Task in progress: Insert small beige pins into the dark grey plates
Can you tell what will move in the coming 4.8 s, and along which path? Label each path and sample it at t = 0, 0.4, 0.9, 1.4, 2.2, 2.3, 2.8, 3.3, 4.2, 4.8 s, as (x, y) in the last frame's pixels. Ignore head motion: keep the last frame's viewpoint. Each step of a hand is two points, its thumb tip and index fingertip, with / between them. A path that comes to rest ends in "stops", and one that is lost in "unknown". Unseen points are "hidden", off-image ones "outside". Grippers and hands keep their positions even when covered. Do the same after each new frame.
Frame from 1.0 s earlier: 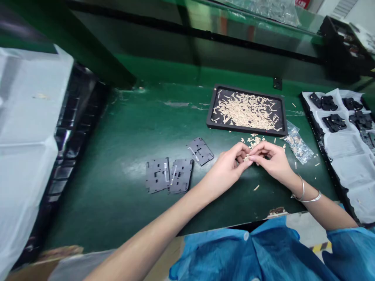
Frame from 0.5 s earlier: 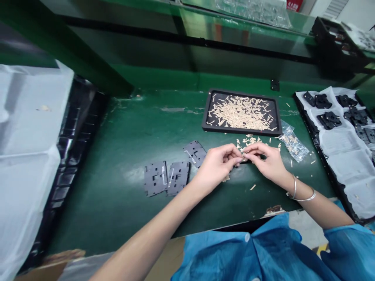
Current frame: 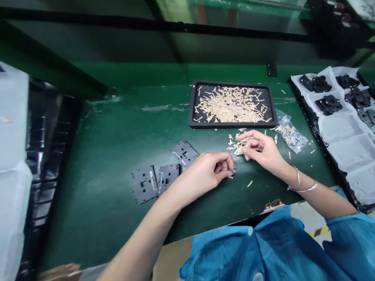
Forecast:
small beige pin: (234, 170) (238, 160) (240, 152) (237, 153) (236, 153) (236, 153) (238, 154) (241, 158) (239, 152) (235, 150)
left hand: (231, 172)/(230, 175) (236, 159)/(234, 163) (242, 157)/(237, 160) (242, 158)/(236, 165) (234, 157)/(232, 166) (234, 157)/(232, 167) (235, 158)/(234, 167) (241, 158)/(240, 166) (239, 153)/(238, 159) (235, 152)/(238, 158)
right hand: (240, 150)/(237, 142) (240, 161)/(235, 154) (239, 155)/(238, 147) (238, 152)/(239, 154) (239, 153)/(237, 158) (239, 153)/(237, 159) (240, 154)/(237, 159) (249, 144)/(245, 150) (240, 150)/(241, 156) (239, 151)/(237, 153)

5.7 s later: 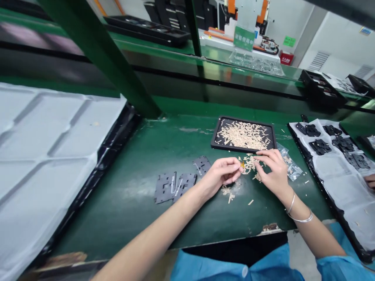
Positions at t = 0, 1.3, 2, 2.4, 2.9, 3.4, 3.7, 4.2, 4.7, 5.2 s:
dark grey plate: (202, 165) (202, 165) (208, 168) (214, 165) (238, 166) stops
small beige pin: (242, 165) (247, 179) (250, 173) (250, 176) (245, 181) (248, 173) (247, 176) stops
left hand: (243, 166)/(240, 172) (253, 183)/(243, 181) (209, 177)/(201, 164) (216, 168)/(208, 161) (247, 166)/(241, 163) (242, 164)/(234, 161) (241, 164)/(231, 162) (244, 165)/(233, 163) (243, 165)/(234, 163) (246, 165)/(234, 163)
right hand: (258, 161)/(253, 160) (245, 182)/(249, 182) (249, 174)/(253, 175) (249, 176)/(252, 176) (242, 185)/(247, 183) (250, 173)/(253, 177) (249, 174)/(251, 179) (247, 176)/(250, 179) (244, 175)/(248, 177) (244, 175)/(249, 177)

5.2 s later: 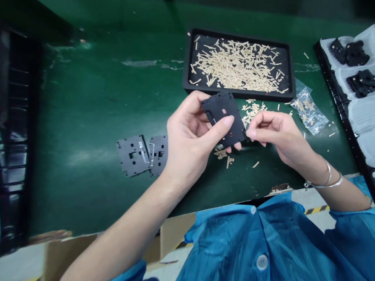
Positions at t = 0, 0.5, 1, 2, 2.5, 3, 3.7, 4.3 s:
dark grey plate: (224, 119) (223, 121) (223, 121) (225, 121) (227, 120) (229, 120) (231, 120) (236, 120)
left hand: (246, 117)/(221, 113) (246, 118)/(221, 112) (244, 117)/(221, 111) (241, 119)/(220, 113) (239, 118)/(221, 112) (242, 119)/(222, 113) (243, 119)/(223, 112) (240, 122)/(224, 119)
right hand: (244, 134)/(252, 136) (243, 132)/(252, 134) (243, 133)/(251, 134) (243, 132)/(250, 134) (245, 124)/(252, 128) (243, 129)/(249, 132) (240, 132)/(250, 134) (244, 137)/(248, 138)

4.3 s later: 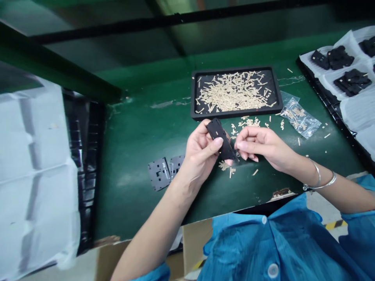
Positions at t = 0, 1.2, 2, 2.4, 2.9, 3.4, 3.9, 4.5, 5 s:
dark grey plate: (220, 140) (228, 145) (229, 147) (229, 147) (230, 148) (225, 147) (227, 156) (228, 148) (235, 149)
left hand: (228, 140)/(218, 138) (242, 149)/(243, 137) (229, 148)/(243, 139) (228, 149)/(243, 140) (229, 148)/(243, 140) (243, 147)/(239, 123) (231, 142)/(244, 136) (224, 126)/(247, 129) (238, 136)/(253, 130)
right hand: (230, 152)/(238, 150) (239, 143)/(239, 146) (237, 146)/(242, 149) (237, 146)/(243, 149) (235, 147)/(241, 150) (233, 145)/(238, 143) (237, 150)/(242, 156) (235, 142)/(245, 144) (231, 145)/(238, 147)

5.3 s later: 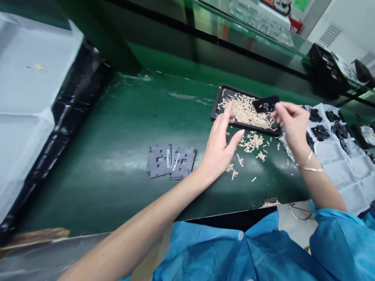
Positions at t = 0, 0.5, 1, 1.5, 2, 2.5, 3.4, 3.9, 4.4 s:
small beige pin: hidden hidden (242, 156) (250, 144) (251, 146) (249, 147) (251, 149) (248, 142) (249, 146)
left hand: (245, 132)/(236, 103) (235, 126)/(227, 102) (238, 131)/(238, 122) (253, 145)/(249, 154) (253, 147)/(249, 155) (249, 149)/(246, 157) (253, 151)/(246, 158) (250, 141)/(248, 145) (250, 146)/(251, 152)
right hand: (274, 105)/(270, 108) (250, 142)/(248, 144) (245, 154)/(244, 157) (248, 147)/(251, 146) (249, 148)/(252, 149) (251, 146)/(249, 151) (253, 147)/(251, 154) (257, 145)/(253, 149) (253, 145)/(251, 147)

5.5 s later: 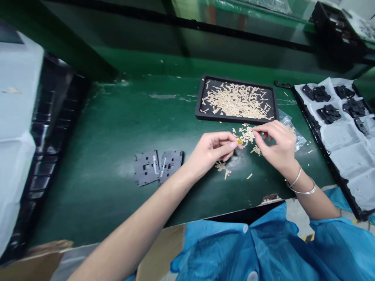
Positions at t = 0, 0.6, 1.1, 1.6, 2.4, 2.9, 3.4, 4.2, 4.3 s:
dark grey plate: (171, 166) (171, 166) (171, 166) (171, 166) (171, 166) (171, 166) (173, 161) (197, 150) (215, 141)
small beige pin: (240, 142) (240, 147) (239, 149) (242, 155) hidden hidden hidden hidden hidden
left hand: (241, 145)/(239, 151) (242, 149)/(234, 155) (244, 149)/(234, 157) (249, 158)/(233, 157) (239, 139)/(234, 152) (237, 156)/(256, 150) (181, 160)/(163, 161) (201, 139)/(190, 139) (216, 130)/(204, 128)
right hand: (256, 132)/(250, 136) (245, 146)/(244, 150) (242, 148)/(240, 153) (239, 162)/(245, 157) (292, 76)/(290, 79) (275, 119)/(279, 120) (256, 137)/(261, 137) (250, 144)/(254, 145) (249, 143)/(255, 144)

